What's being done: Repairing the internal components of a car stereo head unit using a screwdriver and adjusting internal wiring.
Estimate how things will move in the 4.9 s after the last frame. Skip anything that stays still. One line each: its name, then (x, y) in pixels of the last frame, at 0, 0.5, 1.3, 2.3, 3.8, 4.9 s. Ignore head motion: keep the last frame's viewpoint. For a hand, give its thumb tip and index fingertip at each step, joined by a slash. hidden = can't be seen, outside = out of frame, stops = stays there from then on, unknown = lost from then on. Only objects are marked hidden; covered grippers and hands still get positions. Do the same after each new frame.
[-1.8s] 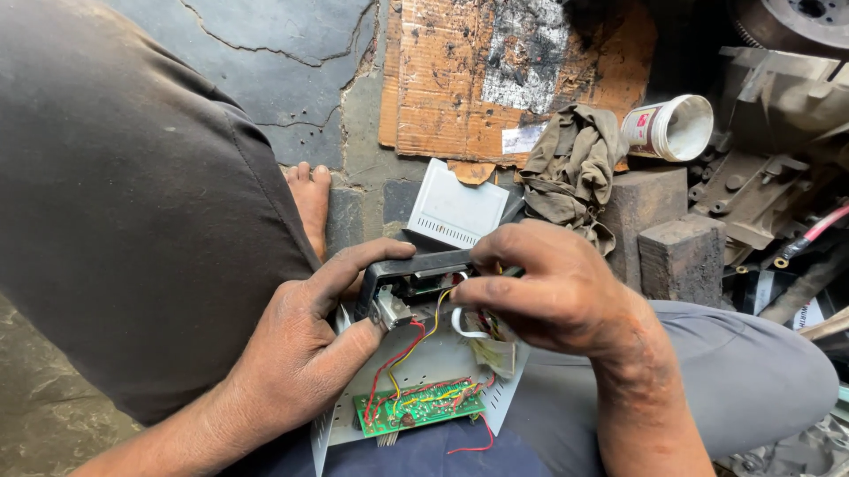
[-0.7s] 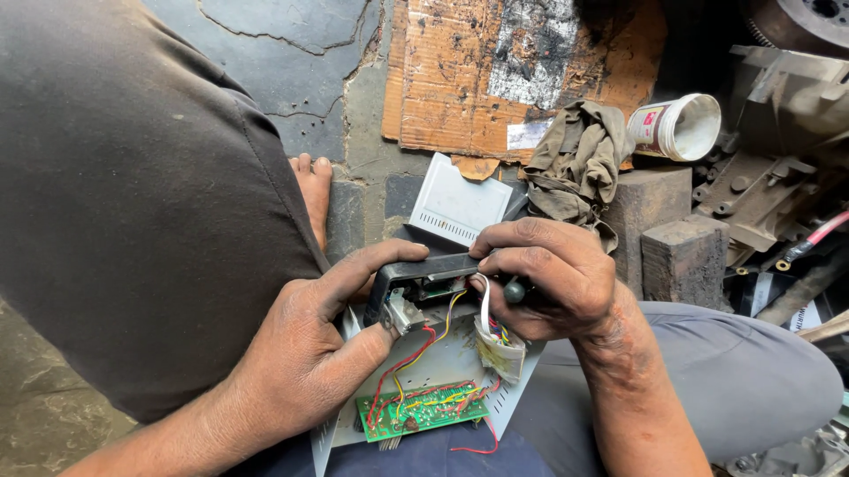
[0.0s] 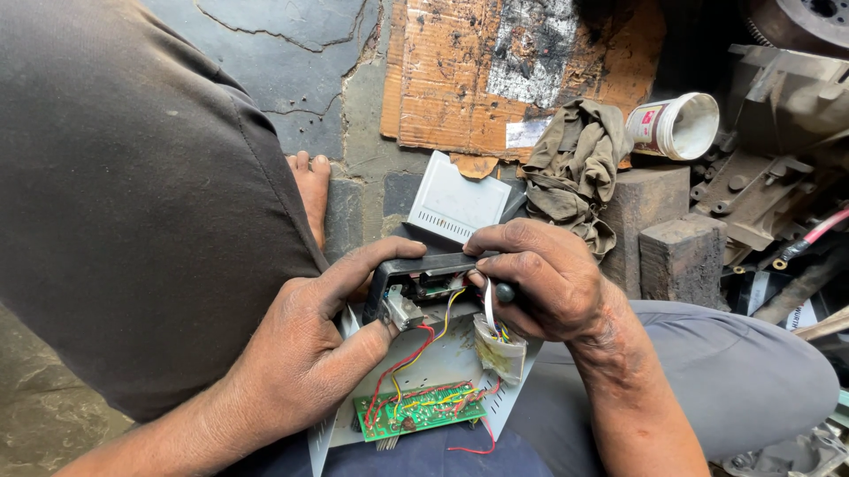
open car stereo head unit: (424, 352) (435, 346) (452, 345) (478, 351) (476, 345) (466, 348)
dark-handled screwdriver: (503, 291) (619, 308) (602, 296) (580, 306) (550, 287) (532, 286)
left hand: (380, 331)/(414, 247) (369, 323)/(402, 252) (367, 320)/(394, 251) (369, 334)/(398, 263) (371, 323)/(397, 254) (375, 325)/(397, 256)
right hand: (472, 280)/(485, 264) (557, 309)/(565, 280) (609, 328)/(640, 291) (606, 325)/(626, 300) (592, 310)/(583, 273) (553, 292)/(562, 270)

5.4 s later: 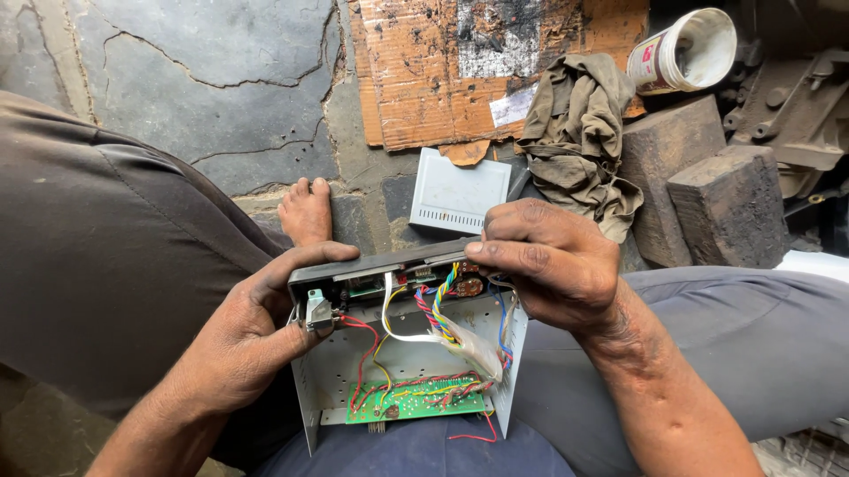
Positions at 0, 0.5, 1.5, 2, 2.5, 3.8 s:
open car stereo head unit: (406, 339) (406, 336) (310, 422) (344, 396) (360, 384) (313, 348)
dark-handled screwdriver: (460, 262) (456, 253) (332, 299) (328, 292) (341, 282) (395, 179)
left hand: (324, 328)/(350, 259) (319, 331)/(344, 256) (215, 410)/(205, 353) (228, 386)/(262, 321) (249, 380)/(283, 315) (109, 381)/(149, 344)
right hand: (482, 264)/(473, 242) (476, 265)/(471, 241) (376, 292)/(350, 280) (382, 293)/(340, 265) (405, 262)/(357, 258) (431, 261)/(374, 192)

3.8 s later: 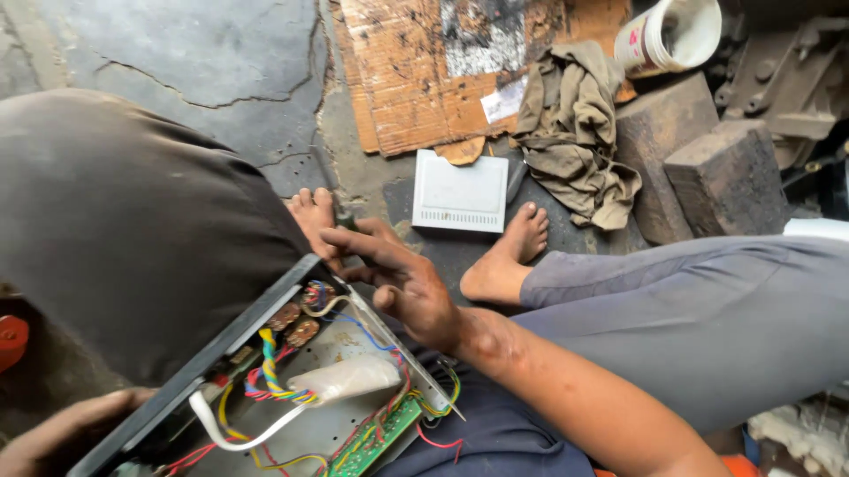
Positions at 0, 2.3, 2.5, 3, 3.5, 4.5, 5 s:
open car stereo head unit: (292, 391) (150, 337) (105, 373) (128, 373) (234, 318) (164, 430) (164, 430)
dark-handled screwdriver: (345, 220) hidden hidden hidden hidden (387, 249) (394, 341)
green-handled tester screwdriver: hidden hidden hidden (432, 123) (400, 177) (335, 365) (292, 432)
left hand: (89, 449)/(130, 403) outside outside outside outside outside outside
right hand: (387, 298)/(329, 232) (452, 156)/(473, 150) (460, 161)/(471, 146) (453, 108)/(457, 105) (416, 160)/(392, 164) (389, 280)/(373, 289) (360, 370)/(353, 349)

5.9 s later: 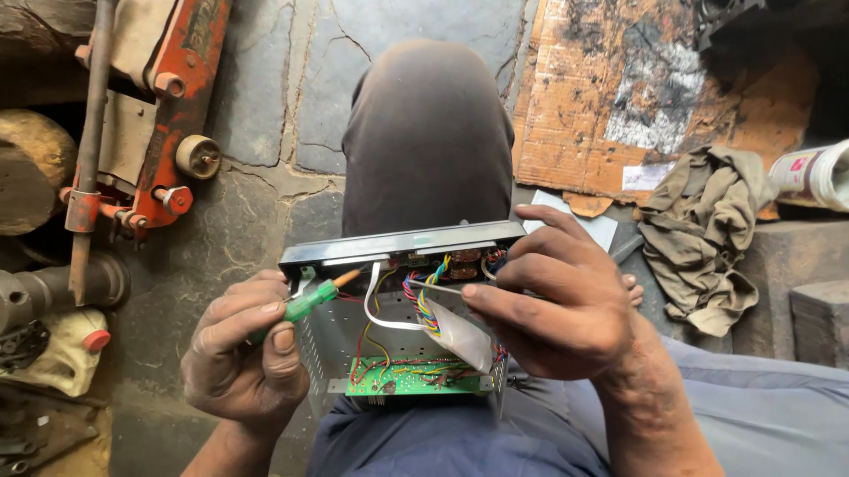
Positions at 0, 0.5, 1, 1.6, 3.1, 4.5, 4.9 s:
dark-handled screwdriver: (448, 290) (425, 264) (422, 256) (422, 251) (421, 249) (422, 260) (423, 262)
green-handled tester screwdriver: (313, 299) (307, 294) (310, 295) (315, 300) (321, 297) (328, 292) (327, 289)
left hand: (286, 324)/(268, 305) (276, 318)/(257, 293) (275, 317)/(266, 298) (287, 306)/(259, 297) (333, 315)/(294, 301) (334, 296)/(307, 283) (335, 294)/(309, 274)
right hand: (478, 308)/(474, 291) (453, 289)/(449, 263) (446, 277)/(452, 257) (444, 272)/(448, 251) (459, 290)/(446, 254) (459, 293)/(452, 263) (455, 287)/(459, 268)

